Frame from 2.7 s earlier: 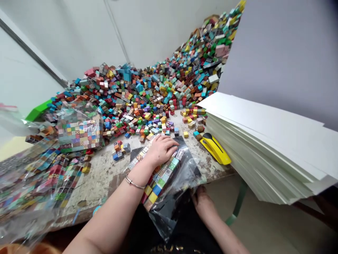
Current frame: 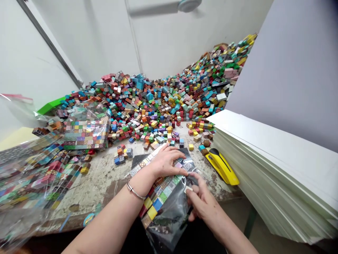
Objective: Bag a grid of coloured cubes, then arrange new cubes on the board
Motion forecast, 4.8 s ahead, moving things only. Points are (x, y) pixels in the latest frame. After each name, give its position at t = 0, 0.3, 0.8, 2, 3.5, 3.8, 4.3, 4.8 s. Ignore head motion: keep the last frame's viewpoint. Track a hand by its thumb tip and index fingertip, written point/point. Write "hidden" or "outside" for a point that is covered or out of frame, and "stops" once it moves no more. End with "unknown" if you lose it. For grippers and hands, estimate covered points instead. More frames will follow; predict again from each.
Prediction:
small tan cube piece: (188, 190) (189, 193) (193, 187) (187, 182) (186, 179) (190, 179) (190, 174) (192, 173)
right hand: (186, 186)/(189, 173) (188, 189)/(189, 171) (191, 184)/(188, 169) (188, 174)/(184, 167) (186, 174)/(185, 165) (189, 181)/(189, 171) (193, 178)/(192, 170) (196, 177)/(193, 170)

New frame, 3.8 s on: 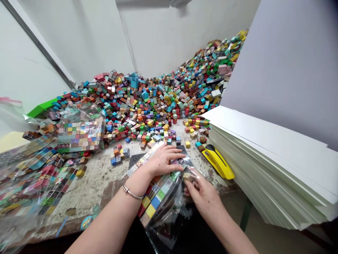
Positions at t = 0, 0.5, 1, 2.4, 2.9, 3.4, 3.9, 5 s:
small tan cube piece: (187, 176) (187, 170) (189, 169) (187, 165) (187, 165) (187, 164) hidden hidden
right hand: (186, 178)/(186, 168) (190, 174)/(189, 167) (193, 173)/(190, 167) (192, 169)/(188, 164) (191, 169)/(188, 164) (191, 168)/(188, 164) (190, 169)/(188, 163) (192, 166)/(188, 160)

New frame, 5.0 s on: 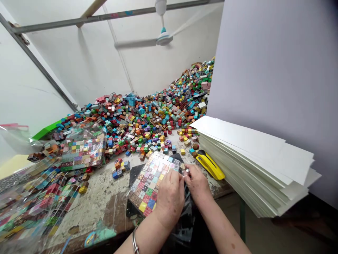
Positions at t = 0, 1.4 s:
left hand: (181, 178)/(183, 183) (178, 173)/(178, 161)

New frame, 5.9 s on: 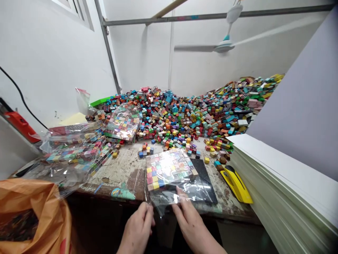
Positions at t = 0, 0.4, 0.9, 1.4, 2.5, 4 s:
clear plastic bag with a grid of coloured cubes: (169, 174) (162, 174) (163, 174) (162, 175) (163, 176) (162, 171)
left hand: (151, 208)/(153, 221) (127, 195)/(126, 202) (167, 222)/(176, 215) (177, 196)/(179, 182) (182, 195)/(184, 185) (178, 199)/(180, 182)
right hand: (175, 209)/(171, 196) (190, 216)/(195, 201) (187, 204)/(191, 215) (176, 214)/(174, 222) (171, 225)/(168, 230) (189, 167)/(190, 159)

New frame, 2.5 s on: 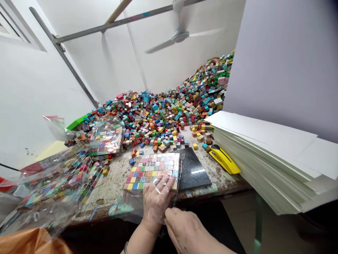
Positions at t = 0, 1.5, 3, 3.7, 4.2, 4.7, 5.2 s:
clear plastic bag with a grid of coloured cubes: (153, 178) (152, 173) (157, 178) (168, 170) (169, 172) (169, 170) (171, 169)
left hand: (174, 190)/(175, 179) (172, 194)/(171, 177) (126, 181)/(126, 174) (145, 181)/(144, 171) (129, 169)/(135, 162) (137, 162)/(143, 155) (146, 167)/(144, 162)
right hand: (171, 223)/(170, 229) (177, 160)/(177, 152) (180, 172)/(188, 163) (185, 157)/(193, 153) (192, 151)/(196, 148) (188, 151)/(192, 146) (189, 160)/(194, 156)

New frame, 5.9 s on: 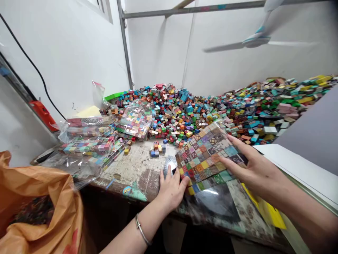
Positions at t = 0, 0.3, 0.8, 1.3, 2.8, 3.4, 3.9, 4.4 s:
clear plastic bag with a grid of coloured cubes: (207, 160) (190, 164) (187, 175) (190, 169) (201, 194) (196, 187) (202, 187) hidden
left hand: (188, 179)/(181, 167) (174, 175)/(166, 164) (187, 143)/(191, 135) (180, 148)/(175, 135) (185, 198)/(171, 171) (181, 200)/(172, 169) (170, 162)/(172, 157) unknown
right hand: (219, 158)/(223, 137) (198, 160)/(191, 135) (193, 162)/(191, 138) (198, 168)/(201, 149) (231, 190)/(225, 192) (222, 184)/(223, 170) unknown

